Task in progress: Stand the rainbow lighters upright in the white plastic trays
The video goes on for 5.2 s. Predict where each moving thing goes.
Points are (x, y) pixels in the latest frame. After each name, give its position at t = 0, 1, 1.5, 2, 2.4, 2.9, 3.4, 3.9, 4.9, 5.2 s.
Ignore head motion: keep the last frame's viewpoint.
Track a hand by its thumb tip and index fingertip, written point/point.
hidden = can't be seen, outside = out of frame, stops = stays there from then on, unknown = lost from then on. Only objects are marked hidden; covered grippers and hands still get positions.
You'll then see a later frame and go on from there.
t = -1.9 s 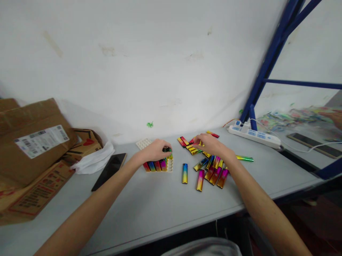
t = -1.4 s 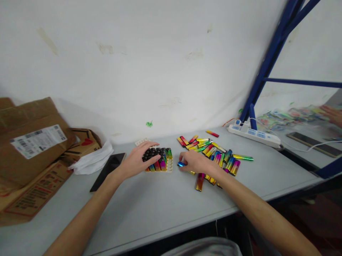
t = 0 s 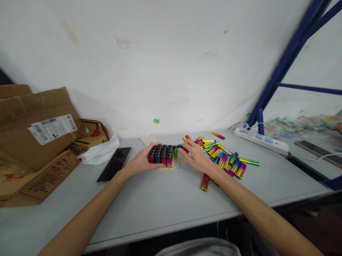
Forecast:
red and gold lighter: (189, 138) (189, 138) (188, 140) (185, 144) (188, 138) (187, 145) (186, 151) (183, 148) (180, 154) (179, 156)
right hand: (179, 148)/(183, 154) (182, 149)/(185, 151) (187, 147)/(186, 147) (188, 145)/(185, 144) (188, 138)/(190, 134) (185, 138)/(183, 145) (182, 147)/(188, 156) (182, 142)/(181, 154) (174, 156)/(181, 157) (176, 157)/(183, 159)

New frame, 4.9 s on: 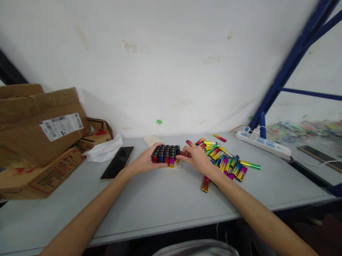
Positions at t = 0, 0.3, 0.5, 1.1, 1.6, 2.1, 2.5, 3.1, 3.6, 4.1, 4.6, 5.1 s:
magenta and gold lighter: hidden hidden hidden hidden hidden (216, 159) (197, 140) (193, 149) (192, 151) (185, 152) (182, 156) (178, 158)
right hand: (176, 157)/(183, 158) (178, 158)/(184, 160) (175, 162)/(184, 163) (225, 189)/(214, 172) (215, 177)/(210, 165) (214, 162)/(209, 160) (194, 134)/(195, 142) (191, 141)/(194, 154) (190, 142)/(192, 155) (182, 153)/(183, 155) (179, 159)/(180, 159) (176, 162)/(185, 165)

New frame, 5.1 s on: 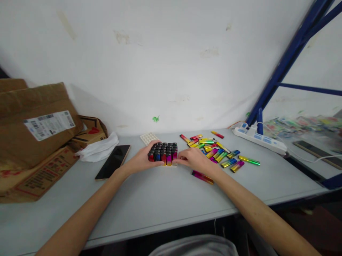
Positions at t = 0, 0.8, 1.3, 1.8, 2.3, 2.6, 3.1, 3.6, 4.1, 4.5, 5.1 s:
white plastic tray filled with lighters: (164, 159) (164, 158) (163, 159) (163, 159) (163, 160) (163, 159) (163, 160) (162, 159) (168, 153) (173, 140) (175, 136)
silver and gold lighter: hidden (216, 143) (210, 142) (200, 140) (189, 149) (188, 151) (182, 153) (177, 159) (177, 152) (180, 140) (183, 136)
left hand: (164, 163)/(161, 143) (164, 163)/(161, 143) (164, 163)/(161, 143) (164, 163)/(162, 144) (164, 164)/(162, 144) (164, 164)/(162, 144) (164, 163)/(161, 144) (164, 164)/(162, 144) (168, 157)/(164, 140) (174, 144)/(169, 134) (159, 144)/(156, 137)
right hand: (173, 159)/(182, 163) (215, 149)/(212, 145) (210, 143)/(209, 143) (202, 134)/(198, 136) (188, 140)/(189, 156) (186, 144)/(190, 157) (179, 155)/(179, 157) (175, 161)/(176, 160) (187, 138)/(186, 136) (190, 145)/(185, 140) (188, 144)/(191, 140)

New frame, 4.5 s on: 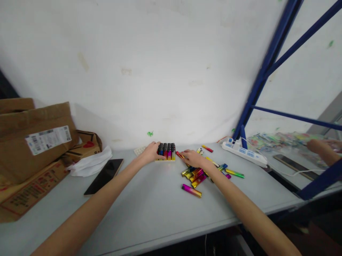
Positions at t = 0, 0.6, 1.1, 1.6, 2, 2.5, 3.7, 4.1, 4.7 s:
white plastic tray: (139, 151) (146, 156) (163, 179) (167, 172) (167, 173) (168, 174) (163, 174) (167, 173) (168, 173)
red and gold lighter: (181, 156) (182, 156) (185, 150) (178, 152) (177, 157) (174, 160) (160, 165) stops
left hand: (166, 159)/(163, 149) (153, 159)/(150, 152) (160, 190)/(158, 189) (160, 184)/(160, 166) (161, 184)/(161, 170) stops
right hand: (182, 159)/(178, 154) (180, 158)/(183, 155) (185, 147)/(185, 152) (177, 149)/(176, 147) (174, 149)/(178, 162) (172, 152)/(174, 164) (160, 168)/(159, 162) unknown

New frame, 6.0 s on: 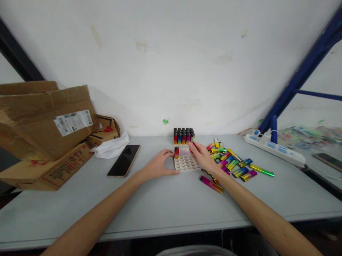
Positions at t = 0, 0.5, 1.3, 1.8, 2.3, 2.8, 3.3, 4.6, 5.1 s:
red and gold lighter: (193, 146) (194, 152) (181, 155) (177, 154) (177, 154) (177, 154) (177, 154) (177, 154) hidden
green and gold lighter: hidden hidden hidden hidden (221, 150) (200, 143) (195, 146) (183, 156) (178, 158)
right hand: (188, 144)/(192, 152) (189, 152)/(194, 159) (180, 152)/(183, 158) (181, 154)/(183, 152) (217, 153)/(213, 151) (198, 144)/(197, 143) (191, 145)/(190, 150) (180, 155)/(187, 162) (178, 158)/(182, 158)

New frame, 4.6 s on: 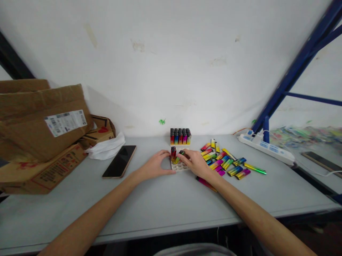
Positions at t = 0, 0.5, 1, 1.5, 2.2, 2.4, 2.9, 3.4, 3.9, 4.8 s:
green and gold lighter: hidden hidden (213, 152) (203, 149) (190, 146) (191, 152) (191, 156) (185, 157) (176, 160) (175, 162)
right hand: (177, 155)/(184, 161) (174, 158)/(179, 158) (216, 157)/(209, 155) (207, 152)/(207, 154) (188, 146)/(186, 150) (183, 149)/(188, 158) (185, 156)/(191, 161) (178, 155)/(185, 162) (172, 164)/(177, 164) (204, 151)/(204, 150)

